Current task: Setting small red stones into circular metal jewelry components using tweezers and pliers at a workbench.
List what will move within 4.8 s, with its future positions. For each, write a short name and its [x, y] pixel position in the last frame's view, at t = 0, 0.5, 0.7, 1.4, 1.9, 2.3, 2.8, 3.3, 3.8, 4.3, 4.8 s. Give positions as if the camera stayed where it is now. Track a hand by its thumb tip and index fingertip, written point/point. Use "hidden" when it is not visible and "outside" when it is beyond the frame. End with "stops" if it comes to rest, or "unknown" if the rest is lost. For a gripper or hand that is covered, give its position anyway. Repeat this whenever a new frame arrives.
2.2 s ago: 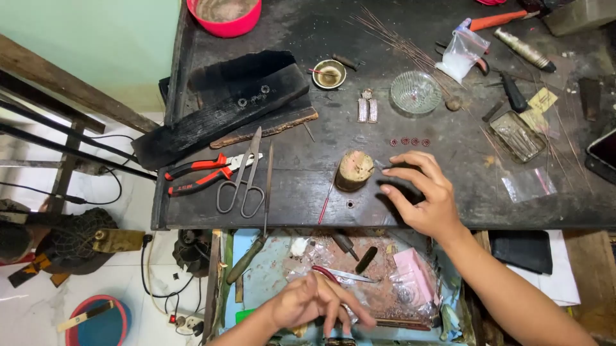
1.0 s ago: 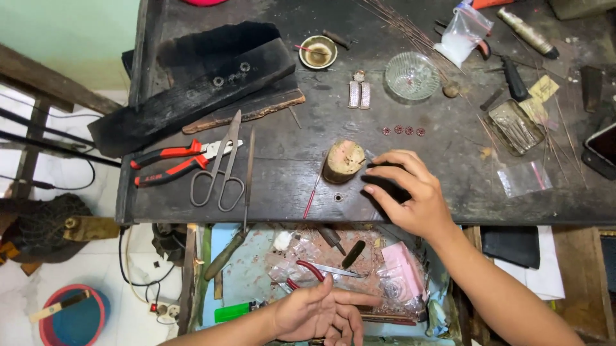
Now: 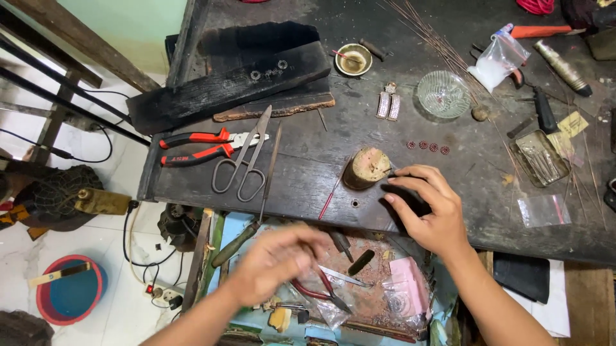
grey metal scissors: [246, 161] [246, 161] [264, 143] [263, 141] [243, 148] [239, 143] [283, 158] [297, 176] [291, 202] [277, 220] [285, 239]
red and black combination pliers: [212, 145] [212, 145] [212, 145] [212, 145] [244, 153] [240, 153] [292, 163] [309, 172] [300, 194] [286, 212] [286, 230]
long file with wooden handle: [265, 200] [265, 200] [265, 200] [265, 200] [265, 200] [265, 200] [265, 200] [265, 200] [281, 188] [264, 221] [273, 230]
left hand: [308, 260]/[329, 244] [258, 165]/[242, 138] [258, 161]/[243, 136] [247, 157]/[237, 134] [225, 164]/[227, 138] [228, 164]/[218, 139] [278, 169]/[257, 153] [289, 173]/[265, 153] [283, 200]/[263, 176] [277, 213]/[259, 201] [285, 224]/[257, 219]
right hand: [387, 194]/[391, 183] [389, 193]/[391, 184] [391, 190]/[393, 181] [390, 194]/[391, 185] [391, 193]/[392, 184] [390, 193]/[392, 184] [391, 193]/[391, 184] [392, 192]/[393, 183] [362, 230]/[361, 224] [261, 262]/[251, 238] [258, 277]/[260, 243]

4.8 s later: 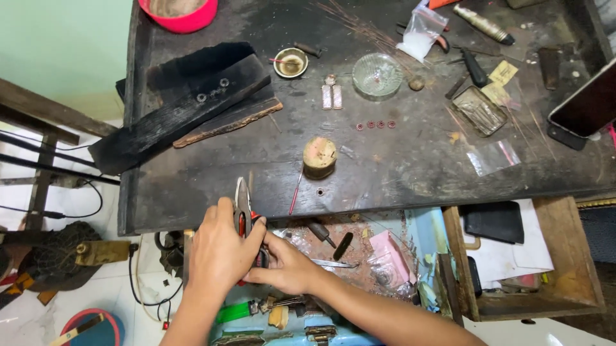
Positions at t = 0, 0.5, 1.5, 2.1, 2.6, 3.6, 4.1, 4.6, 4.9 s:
grey metal scissors: [250, 231] [283, 241] [459, 22] [467, 36] [451, 40] stops
red and black combination pliers: [245, 221] [284, 231] outside [476, 29] [456, 26] stops
long file with wooden handle: [252, 231] [271, 212] [223, 251] stops
small round metal bowl: [291, 62] [291, 62] [291, 62] [291, 62] [291, 62] [342, 80] [389, 163] stops
short thin red applicator stick: [282, 61] [282, 61] [282, 61] [282, 61] [282, 61] [329, 77] [378, 161] stops
left hand: [260, 221]/[233, 223] [274, 242]/[271, 225] [300, 236]/[304, 229] [304, 237]/[308, 230] [244, 207]/[248, 198] [245, 207]/[248, 199] [246, 196]/[242, 175] [168, 153]/[139, 116] [168, 142]/[143, 100]
right hand: [244, 275]/[241, 245] [276, 262]/[272, 228] [455, 16]/[471, 4] [468, 26]/[480, 14] [372, 35]/outside [345, 105]/[336, 45] [396, 186]/[384, 133] [307, 81]/[293, 36] [210, 38]/[218, 38]

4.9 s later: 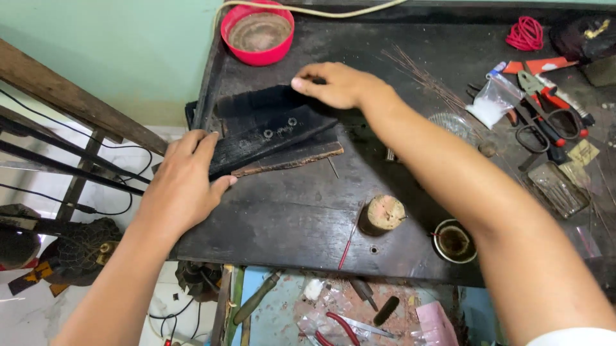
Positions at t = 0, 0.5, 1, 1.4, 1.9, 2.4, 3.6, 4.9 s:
long charred black plank: [245, 144] [248, 146] [246, 164] [247, 167] [246, 168] [246, 172] [247, 179] [257, 181]
scorched flat tile: [275, 130] [275, 131] [285, 142] [286, 145] [280, 150] [281, 165] [287, 180] [291, 180]
left hand: [231, 178]/[215, 133] [227, 175]/[220, 133] [219, 188]/[222, 147] [222, 194]/[224, 153] [267, 115]/[272, 106] [261, 132]/[263, 122] [273, 202]/[275, 164] [356, 279]/[355, 263]
right hand: [292, 83]/[294, 81] [293, 91]/[299, 89] [319, 126]/[319, 111] [325, 123]/[318, 117] [323, 122]/[318, 118] [315, 139]/[312, 129] [445, 200]/[416, 167] [444, 265]/[453, 213]

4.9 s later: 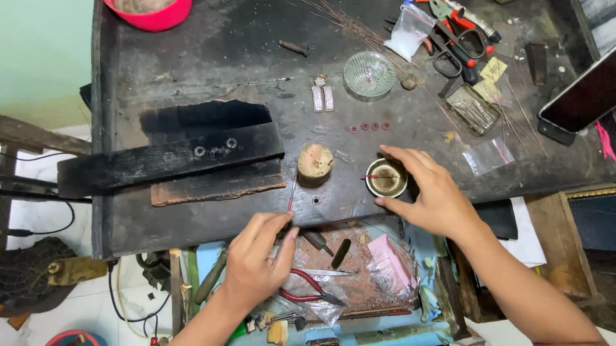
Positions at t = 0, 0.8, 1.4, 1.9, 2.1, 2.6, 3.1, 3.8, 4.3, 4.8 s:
small round metal bowl: [386, 179] [309, 212] [307, 209] [310, 209] [313, 209] [277, 178] [276, 178] [293, 196] [309, 204] [313, 205]
short thin red applicator stick: [376, 176] [295, 213] [257, 201] [258, 195] stops
left hand: [295, 231]/[291, 216] [283, 219]/[287, 214] [245, 204]/[250, 203] [328, 237]/[293, 194] [327, 225]/[298, 196] [294, 188]/[260, 166] [293, 189]/[259, 166] [308, 209]/[277, 185] [325, 217]/[294, 193] [331, 221]/[298, 195]
right hand: [379, 200]/[381, 150] [309, 236]/[306, 184] [303, 239]/[313, 183] [341, 203]/[347, 170] [345, 197]/[349, 168] [382, 172]/[371, 152] [381, 166]/[371, 148] stops

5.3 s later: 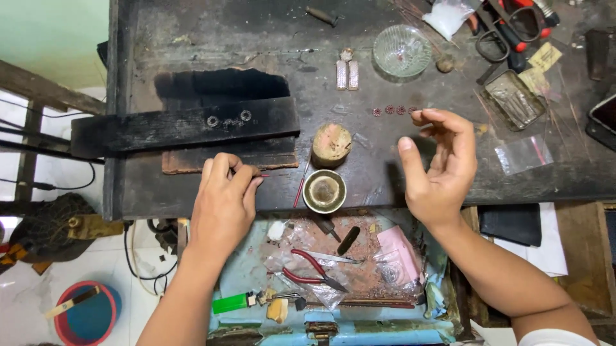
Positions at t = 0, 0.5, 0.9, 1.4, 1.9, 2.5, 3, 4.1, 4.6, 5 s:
short thin red applicator stick: [268, 176] [254, 184] [262, 186] [293, 182] [300, 191] [303, 190] [305, 188] [295, 188] [297, 193] [301, 200]
round red-stoned jewelry piece: [376, 112] [376, 112] [375, 115] [367, 143] [352, 168] [348, 175] [346, 178] [342, 180] [340, 186] [339, 194]
left hand: [257, 179]/[254, 177] [248, 183]/[251, 186] [265, 183]/[272, 182] [279, 185]/[288, 179] [291, 193]/[295, 194] [300, 194]/[301, 195] [301, 192]/[301, 193] [291, 190]/[294, 195] [291, 197]/[295, 201] [299, 203]/[301, 204]
right hand: [402, 137]/[427, 114] [385, 122]/[387, 100] [378, 120]/[376, 111] [374, 152]/[373, 130] [353, 173]/[353, 159] [352, 181]/[351, 169] [349, 185]/[350, 174] [345, 187]/[346, 176] [342, 193]/[344, 177] [342, 201]/[347, 182]

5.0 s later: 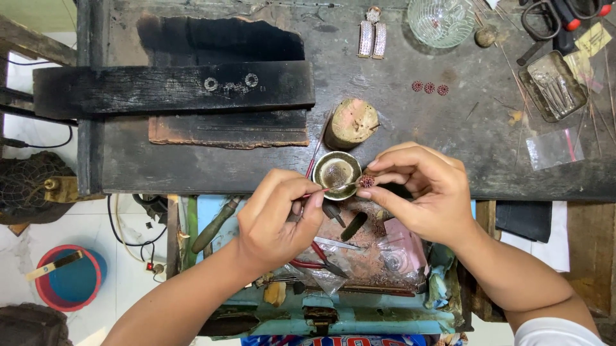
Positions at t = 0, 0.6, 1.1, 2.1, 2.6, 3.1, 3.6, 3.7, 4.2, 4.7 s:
short thin red applicator stick: [329, 190] [333, 188] [333, 189] [333, 189] [335, 189] [334, 189] [324, 180] [325, 176] [325, 175] [315, 182]
round red-stoned jewelry piece: [366, 182] [365, 181] [365, 181] [364, 180] [365, 181] [365, 181] [369, 168] [370, 167] [370, 172] [368, 175]
left hand: [318, 190]/[319, 191] [321, 189]/[323, 190] [322, 190]/[324, 190] [322, 190]/[324, 191] [323, 193]/[325, 192] [324, 192]/[325, 193] [317, 181]/[318, 183] [315, 177]/[315, 179] [316, 179]/[317, 181] [311, 179]/[314, 185]
right hand: [364, 188]/[373, 167] [363, 190]/[372, 169] [363, 190]/[371, 168] [364, 190]/[372, 167] [364, 188]/[371, 166] [363, 189]/[371, 167] [371, 177]/[378, 158] [372, 177]/[379, 159] [367, 183]/[375, 160] [367, 185]/[377, 159]

